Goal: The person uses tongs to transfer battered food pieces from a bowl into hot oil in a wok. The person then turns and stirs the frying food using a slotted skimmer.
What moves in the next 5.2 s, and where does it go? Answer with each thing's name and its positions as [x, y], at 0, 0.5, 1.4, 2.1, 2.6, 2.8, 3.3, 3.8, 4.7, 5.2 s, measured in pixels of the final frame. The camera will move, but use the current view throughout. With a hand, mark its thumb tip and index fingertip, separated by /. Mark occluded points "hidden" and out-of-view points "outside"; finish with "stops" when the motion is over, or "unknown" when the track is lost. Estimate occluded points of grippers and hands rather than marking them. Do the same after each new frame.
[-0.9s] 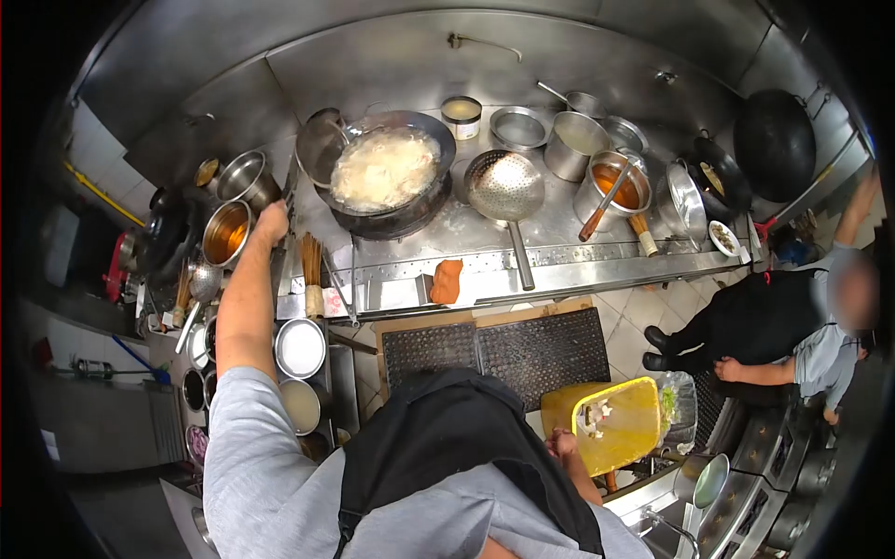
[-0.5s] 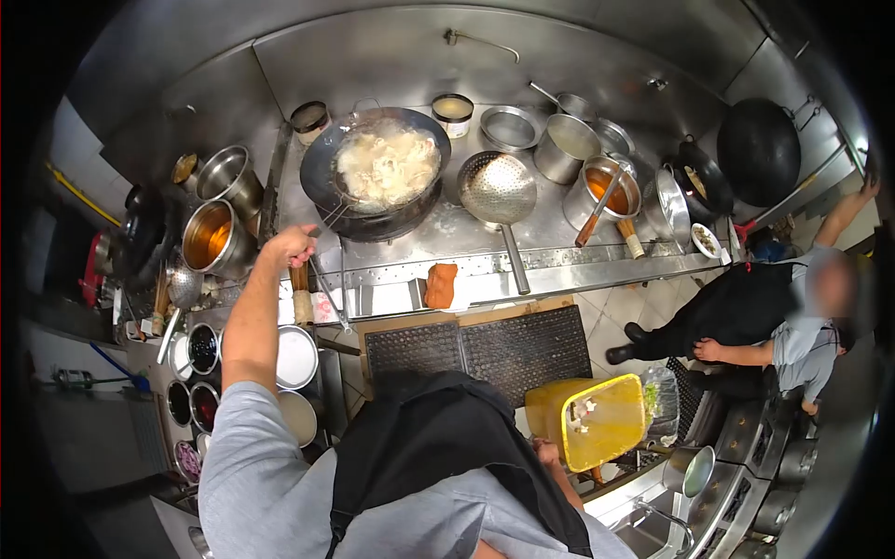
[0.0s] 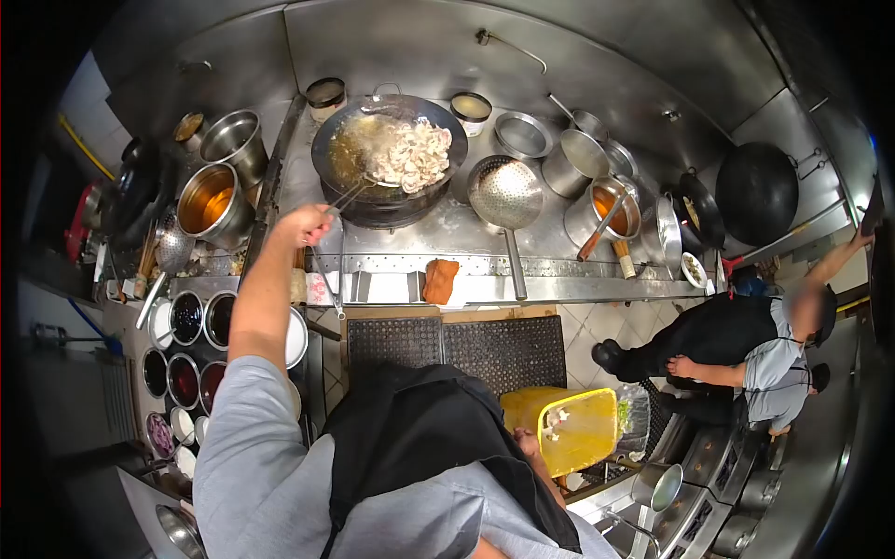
wire mesh skimmer: [392, 161] [380, 160] [375, 111] [352, 155] [386, 159] [372, 153] [339, 130] [334, 102] [378, 150] [327, 128]
batch of battered food pieces: [410, 152] [401, 157] [403, 158] [390, 153] [411, 155] [396, 151] [385, 148] [393, 156] [404, 153] [384, 153]
left hand: [330, 221]/[332, 211] [326, 242]/[325, 231] [321, 227]/[318, 208] [296, 219]/[300, 204] [336, 239]/[331, 225] [324, 247]/[321, 229] [307, 240]/[301, 221] [290, 209]/[285, 190] [329, 238]/[328, 224] [300, 240]/[292, 221]
right hand: [512, 431]/[510, 430] [516, 420]/[513, 420] [518, 419]/[515, 421] [529, 424]/[525, 429] [524, 433]/[520, 440] [523, 425]/[520, 428] [523, 425]/[521, 431] [520, 426]/[519, 430] [522, 435]/[520, 437] [520, 427]/[522, 431]

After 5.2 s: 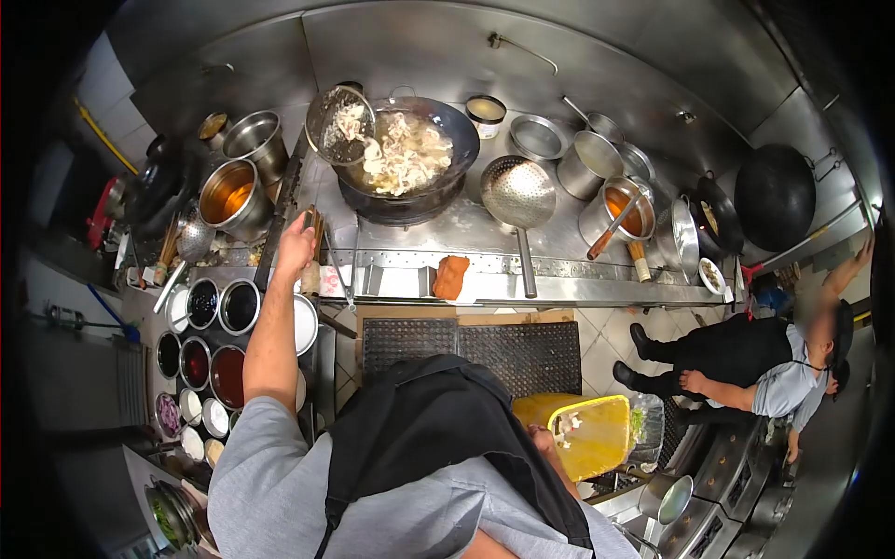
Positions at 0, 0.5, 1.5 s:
wire mesh skimmer: [340, 126] [347, 125] [349, 70]
left hand: [312, 229]/[306, 212] [317, 232]/[310, 215] [310, 145]/[312, 128]
right hand: [526, 428]/[528, 433] [531, 423]/[527, 425] [519, 411]/[517, 411]

